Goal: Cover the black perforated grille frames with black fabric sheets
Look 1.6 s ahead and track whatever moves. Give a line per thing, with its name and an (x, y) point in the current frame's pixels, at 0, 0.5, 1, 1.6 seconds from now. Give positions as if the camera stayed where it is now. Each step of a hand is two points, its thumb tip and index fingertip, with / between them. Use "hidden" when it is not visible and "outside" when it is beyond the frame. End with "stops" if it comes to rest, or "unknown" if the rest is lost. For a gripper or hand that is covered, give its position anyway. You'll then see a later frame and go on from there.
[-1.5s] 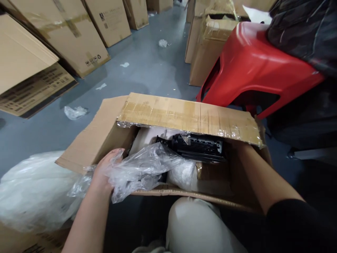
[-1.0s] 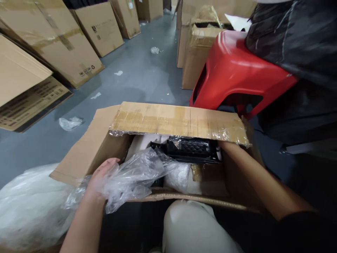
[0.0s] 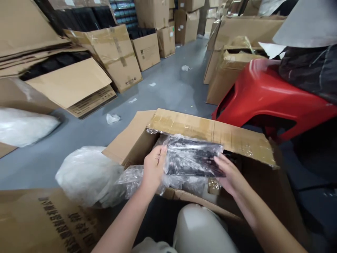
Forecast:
clear plastic sleeve: (191, 157) (184, 158) (184, 167) (190, 165)
black perforated grille frame: (194, 158) (188, 157) (196, 170) (195, 160)
left hand: (167, 150)/(168, 158) (166, 150)/(161, 161) (155, 146)/(150, 145) (168, 144)/(171, 143)
right hand: (216, 157)/(212, 155) (207, 167)/(205, 164) (219, 160)/(215, 161) (220, 180)/(207, 160)

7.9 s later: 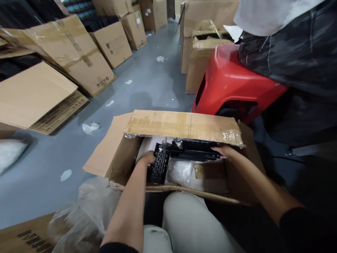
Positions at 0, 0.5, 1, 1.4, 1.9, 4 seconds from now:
black perforated grille frame: (160, 163) (157, 162) (183, 154) (191, 164) (186, 158) hidden
stack of black grille frames: (195, 150) (191, 152) (189, 142) (190, 147) (187, 145) hidden
left hand: (157, 147)/(156, 147) (148, 159)/(147, 156) (182, 161)/(176, 160) (190, 170)/(184, 169) (184, 160)/(181, 160) unknown
right hand: (211, 148)/(212, 146) (204, 148)/(205, 143) (203, 154)/(203, 148) (204, 159)/(200, 150) (203, 153)/(198, 149) unknown

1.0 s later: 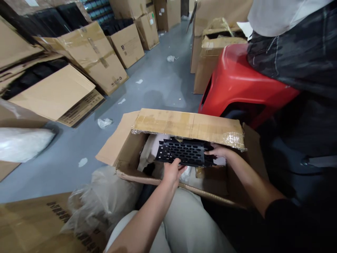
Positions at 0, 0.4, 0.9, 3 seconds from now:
black perforated grille frame: (183, 153) (189, 163) (186, 156) hidden
left hand: (180, 159)/(175, 157) (187, 168)/(182, 167) (184, 158)/(181, 158) unknown

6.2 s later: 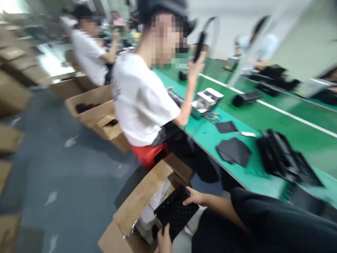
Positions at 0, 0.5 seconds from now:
black perforated grille frame: (176, 211) (267, 166)
right hand: (185, 206)/(183, 193) (277, 177)/(269, 174)

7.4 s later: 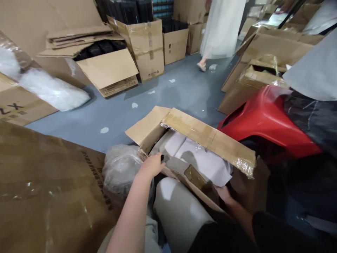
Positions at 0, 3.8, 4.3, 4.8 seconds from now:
white packing paper sheet: (192, 160) hidden (94, 168) (94, 168)

